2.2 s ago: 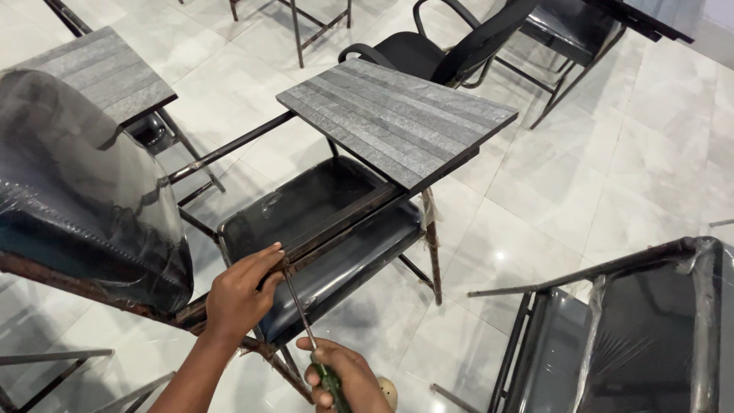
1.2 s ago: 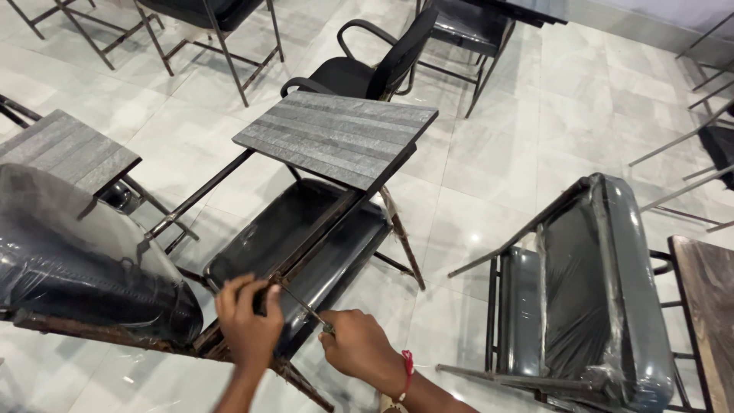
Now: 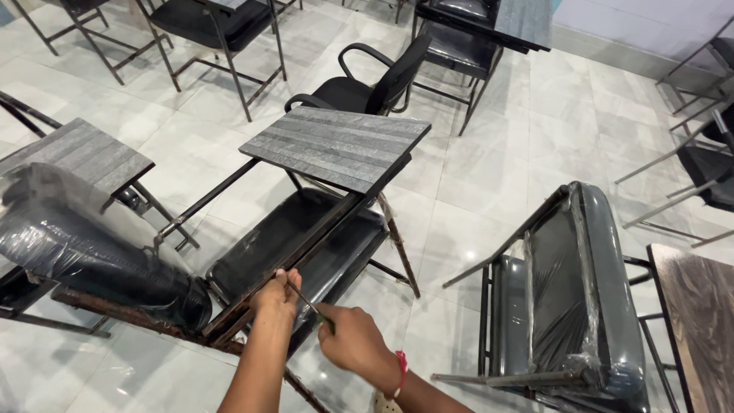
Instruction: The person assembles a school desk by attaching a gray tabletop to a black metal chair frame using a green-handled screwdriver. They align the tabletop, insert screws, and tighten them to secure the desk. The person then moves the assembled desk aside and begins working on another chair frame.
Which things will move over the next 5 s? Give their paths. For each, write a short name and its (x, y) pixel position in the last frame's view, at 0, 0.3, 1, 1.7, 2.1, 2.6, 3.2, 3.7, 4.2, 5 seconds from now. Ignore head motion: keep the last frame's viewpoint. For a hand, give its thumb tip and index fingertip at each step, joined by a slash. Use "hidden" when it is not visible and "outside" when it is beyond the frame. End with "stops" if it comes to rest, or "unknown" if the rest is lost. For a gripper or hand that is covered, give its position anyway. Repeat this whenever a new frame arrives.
green-handled screwdriver: (320, 317) (325, 327) (341, 309) (343, 304) (328, 309) (310, 314) (316, 314) (326, 308) stops
right hand: (327, 325)/(318, 313) (328, 314)/(321, 318) (342, 319)/(344, 322) (346, 308)/(347, 317) (336, 299)/(329, 311) (318, 328)/(310, 308) (327, 311)/(316, 319) (341, 324)/(325, 302) (338, 309)/(324, 319) (337, 304)/(328, 314)

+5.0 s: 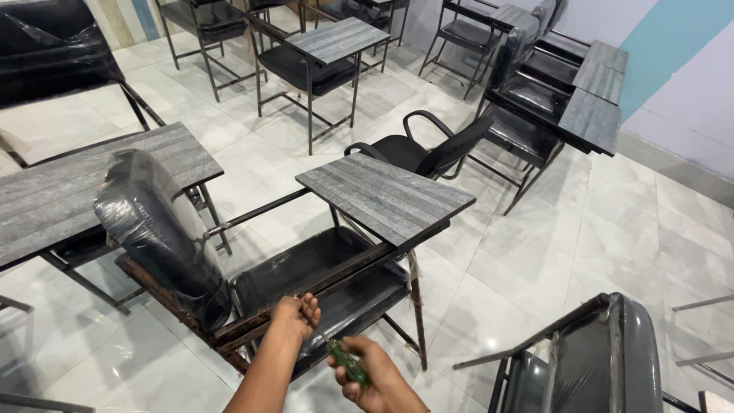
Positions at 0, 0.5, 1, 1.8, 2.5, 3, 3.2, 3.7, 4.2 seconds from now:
left hand: (297, 299)/(304, 295) (299, 297)/(307, 299) (295, 302)/(304, 301) (299, 299)/(308, 296) (291, 299)/(307, 299) (293, 306)/(305, 304) (294, 308)/(303, 306) (295, 310)/(303, 307) (280, 308)/(288, 308)
right hand: (344, 340)/(333, 347) (336, 358)/(333, 346) (341, 342)/(331, 350) (335, 348)/(322, 351) (344, 365)/(340, 340) (345, 352)/(339, 351) (338, 360)/(338, 341) (338, 358)/(339, 336) (332, 367)/(332, 347)

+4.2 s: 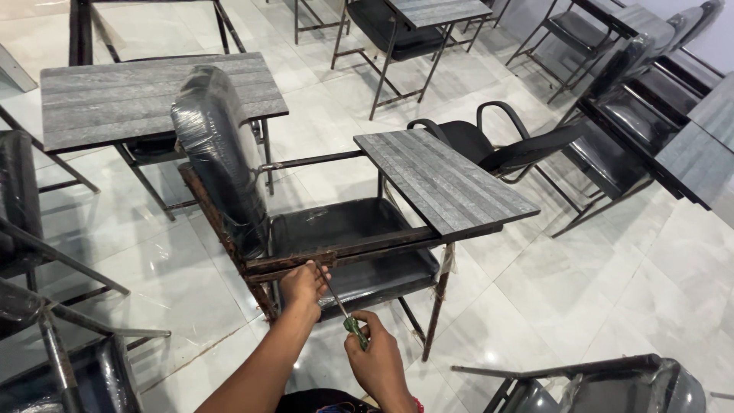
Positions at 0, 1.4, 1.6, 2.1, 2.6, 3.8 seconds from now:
green-handled screwdriver: (347, 320) (341, 322) (343, 318) (348, 316) (355, 322) (355, 307)
left hand: (313, 262)/(320, 264) (320, 257)/(322, 267) (318, 259)/(319, 268) (327, 258)/(328, 267) stops
right hand: (352, 336)/(355, 316) (350, 322)/(336, 328) (352, 319)/(328, 323) (349, 325)/(343, 324) (359, 316)/(344, 327) (366, 302)/(346, 309)

